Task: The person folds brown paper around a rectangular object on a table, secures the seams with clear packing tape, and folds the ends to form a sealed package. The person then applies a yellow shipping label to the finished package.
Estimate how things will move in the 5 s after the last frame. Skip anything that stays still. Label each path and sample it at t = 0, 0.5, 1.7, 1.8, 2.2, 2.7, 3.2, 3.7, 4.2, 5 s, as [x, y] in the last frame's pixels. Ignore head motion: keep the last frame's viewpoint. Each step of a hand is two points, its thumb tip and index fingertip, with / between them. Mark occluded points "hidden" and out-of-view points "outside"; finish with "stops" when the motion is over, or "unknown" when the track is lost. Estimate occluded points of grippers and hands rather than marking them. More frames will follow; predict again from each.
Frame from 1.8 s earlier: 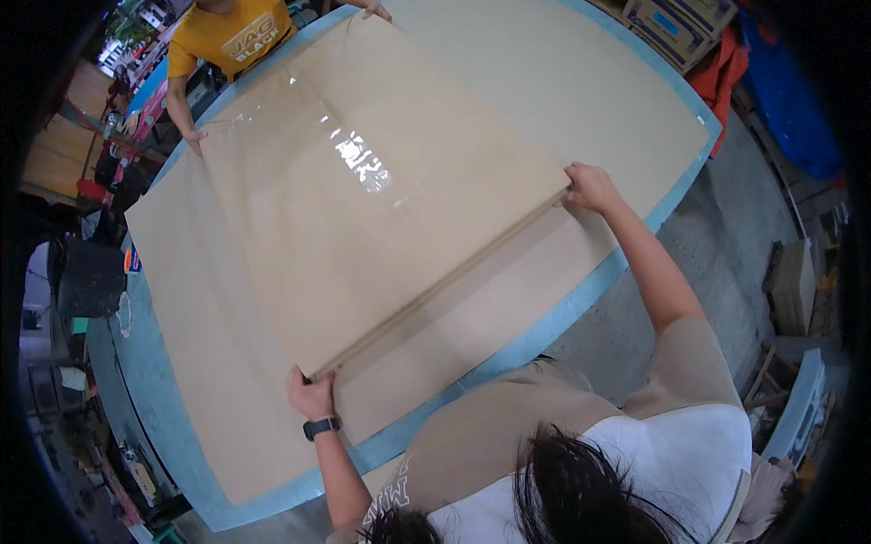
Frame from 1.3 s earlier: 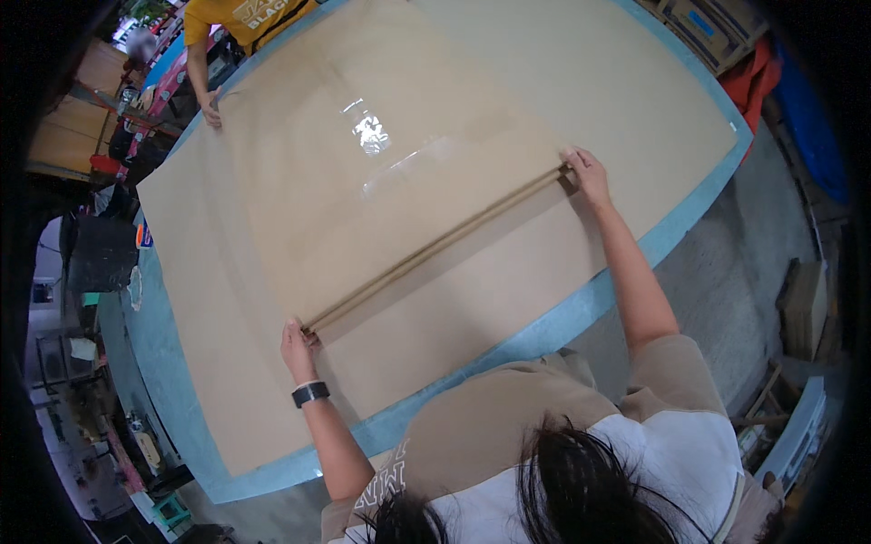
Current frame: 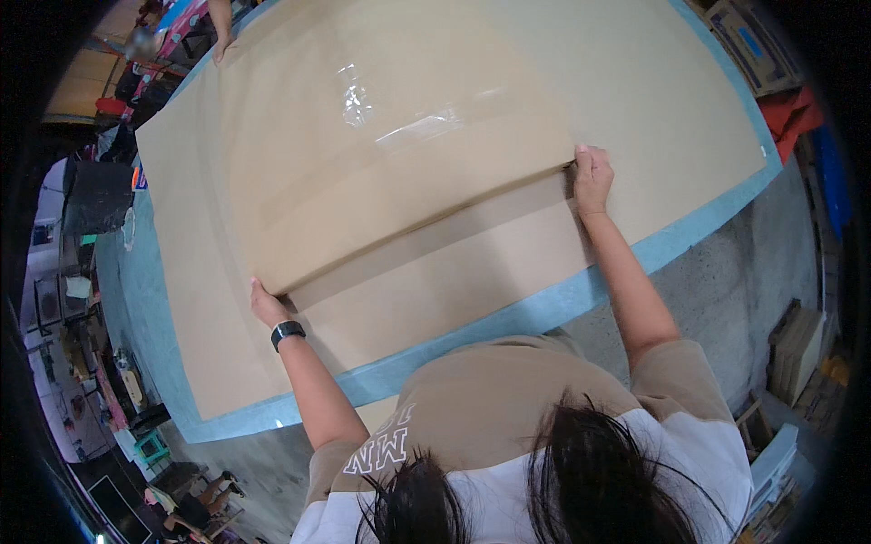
flat brown paper-wrapped package: [374, 122] [352, 110] [363, 105] [379, 102] [363, 106] [361, 126] [365, 127] [355, 123] [348, 103] [359, 92]
left hand: [252, 278]/[264, 270] [275, 284]/[281, 280] [265, 289]/[277, 288] [269, 282]/[281, 282] [272, 290]/[284, 284] [277, 290]/[285, 293] [274, 290]/[283, 293] [283, 292]/[284, 290] [310, 294]/[278, 281] [383, 456]/[373, 461]
right hand: [578, 149]/[577, 152] [586, 144]/[587, 145] [569, 149]/[576, 150] [578, 149]/[584, 152] [582, 142]/[581, 138] [588, 130]/[580, 139] [583, 138]/[580, 149] [580, 140]/[577, 136] [576, 165]/[584, 134] [455, 373]/[446, 371]

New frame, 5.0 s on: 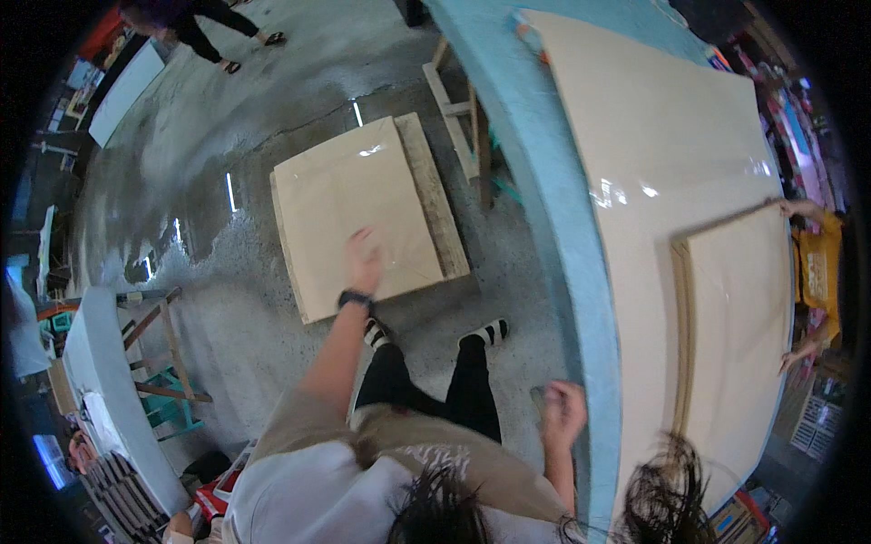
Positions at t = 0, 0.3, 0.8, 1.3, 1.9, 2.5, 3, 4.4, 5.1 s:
flat brown paper-wrapped package: [357, 215] [357, 215] [344, 230] [356, 227] [303, 340] [291, 354] [535, 366] [691, 335] [748, 364]
left hand: [384, 251]/[375, 234] [305, 321]/[299, 319] [314, 285]/[307, 296] [279, 300]/[282, 303] [244, 409]/[239, 407] [204, 403]/[210, 403] [276, 357]/[282, 350] [629, 242]/[614, 244] [611, 220]/[596, 214]
right hand: [557, 398]/[558, 388] [449, 298]/[453, 293] [436, 243]/[454, 242] [406, 259]/[422, 256] [384, 338]/[402, 336] [357, 321]/[378, 318] [646, 438]/[660, 420] outside [628, 482]/[624, 483]

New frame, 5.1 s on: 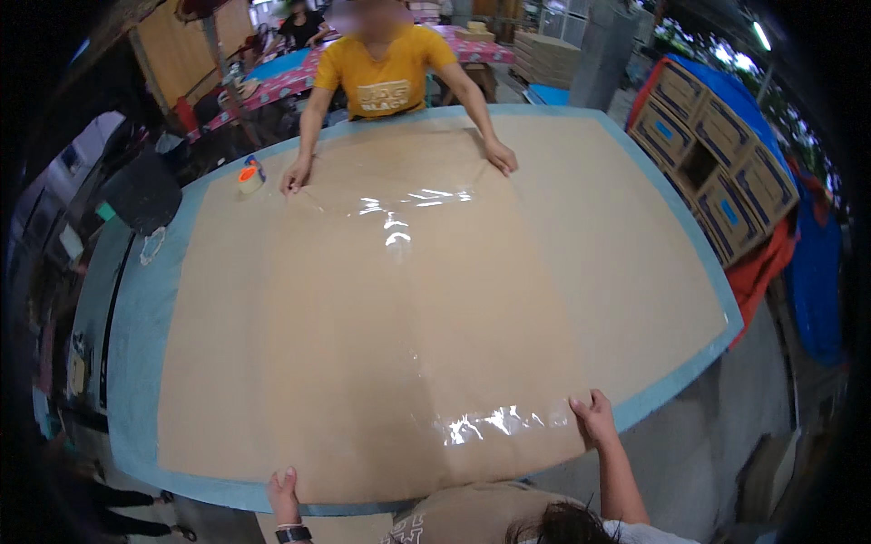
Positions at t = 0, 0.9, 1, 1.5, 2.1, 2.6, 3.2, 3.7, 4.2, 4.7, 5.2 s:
flat brown paper-wrapped package: [408, 313] [420, 263] [400, 261] [412, 272] [432, 270] [400, 266] stops
left hand: [285, 464]/[287, 460] [314, 397]/[295, 372] [306, 398]/[288, 377] [315, 391]/[298, 372] [314, 368]/[310, 362] outside outside outside outside outside outside
right hand: [571, 397]/[577, 390] [561, 351]/[569, 309] [562, 354]/[569, 312] [574, 339]/[578, 311] [581, 316]/[573, 287] [428, 520]/[418, 521] [352, 492]/[351, 480] [342, 498]/[349, 486] [379, 524]/[381, 511] outside/[402, 535] outside/[421, 531]

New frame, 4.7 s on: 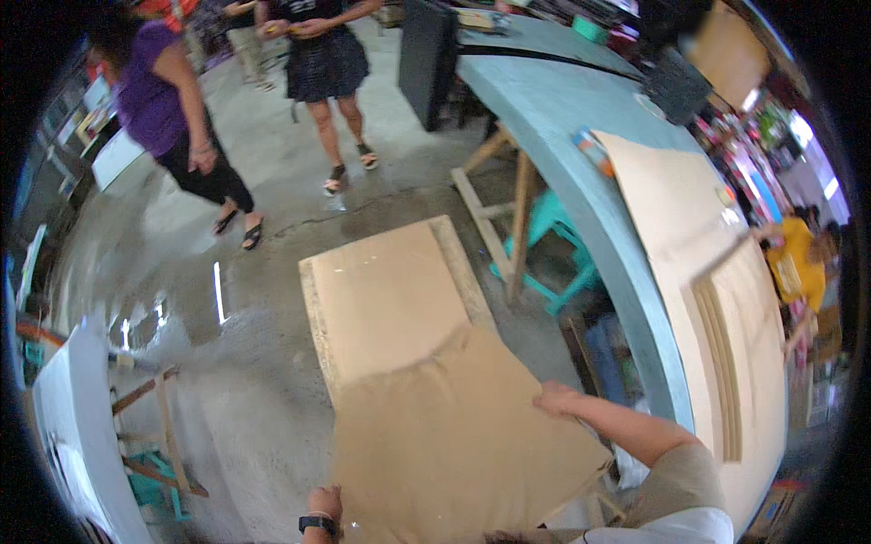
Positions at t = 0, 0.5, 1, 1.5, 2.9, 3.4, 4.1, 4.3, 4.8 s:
flat brown paper-wrapped package: [449, 449] [577, 350] [737, 351] [742, 346] [756, 345] [750, 338] stops
flat brown paper-wrapped package: [388, 299] [388, 299] [388, 299] [388, 299] [388, 299] [388, 299] [388, 299] [388, 299] [394, 318]
left hand: [337, 486]/[329, 495] [403, 477]/[389, 462] [710, 290]/[694, 293] [711, 255]/[697, 249] [692, 287]/[694, 271] [701, 262]/[695, 267] [404, 416]/[407, 415] [366, 455]/[369, 455] [353, 378]/[336, 382]
right hand: [530, 404]/[542, 400] [708, 416]/[714, 404] [749, 449]/[746, 449] [755, 431]/[750, 436] [723, 466]/[735, 458] [740, 462]/[732, 458] [631, 348]/[627, 341] [532, 360]/[527, 355] [470, 328]/[481, 322]

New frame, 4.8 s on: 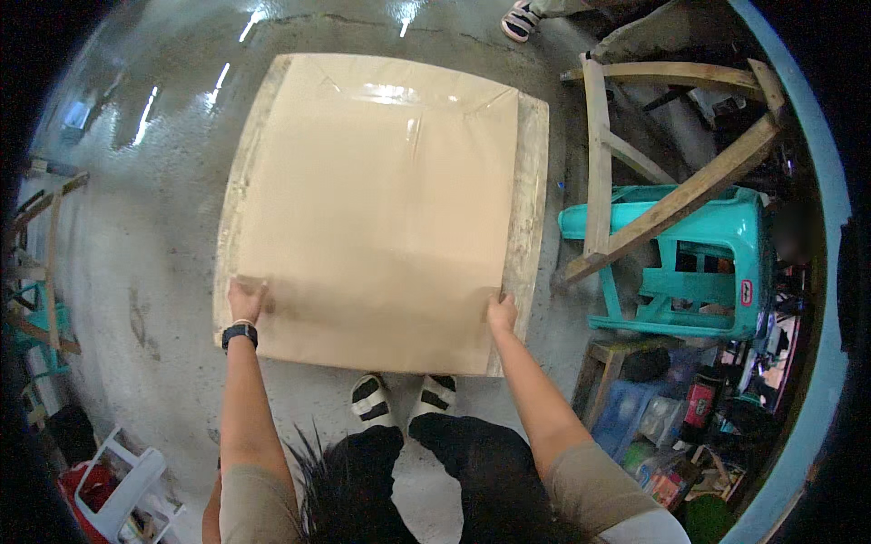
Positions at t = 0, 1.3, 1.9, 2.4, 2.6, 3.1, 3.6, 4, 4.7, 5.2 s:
flat brown paper-wrapped package: [381, 218] outside hidden hidden hidden [728, 538] outside [736, 541] [730, 536] [732, 530]
left hand: [270, 284]/[247, 275] [223, 470]/[208, 479] unknown
right hand: [491, 294]/[510, 293] [573, 449]/[584, 435] unknown

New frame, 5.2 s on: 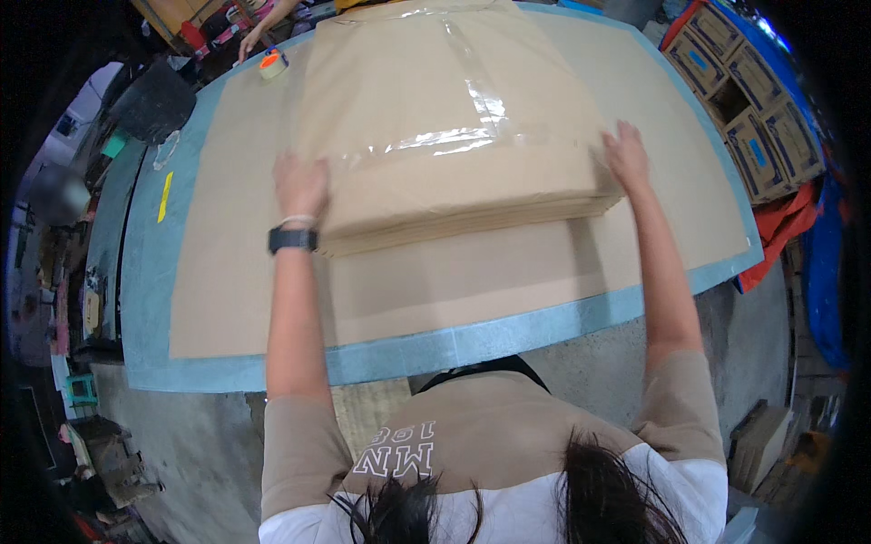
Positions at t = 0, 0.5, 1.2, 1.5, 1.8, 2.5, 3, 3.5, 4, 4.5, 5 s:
large brown wrapping paper sheet: [660, 136] [660, 136] [641, 178] [687, 159] [700, 103] [452, 135] [470, 121] [498, 100] [475, 143] [467, 115] [473, 108]
left hand: [324, 158]/[296, 154] [312, 173]/[287, 161] [256, 237]/[262, 247] [249, 236]/[254, 241] [248, 247]/[236, 247] [331, 154]/[313, 164] [294, 184]/[282, 192] [348, 192]/[321, 166] [136, 287]/[157, 244] [279, 177]/[310, 178] [285, 151]/[301, 160]
right hand: [602, 136]/[612, 123] [648, 200]/[647, 197] [730, 246]/[722, 252] [728, 173]/[726, 173] [647, 170]/[647, 159] [478, 309]/[480, 304] [597, 147]/[577, 157] [588, 146]/[569, 157] [596, 141]/[579, 148] [591, 136]/[571, 140] [578, 89]/[569, 103]

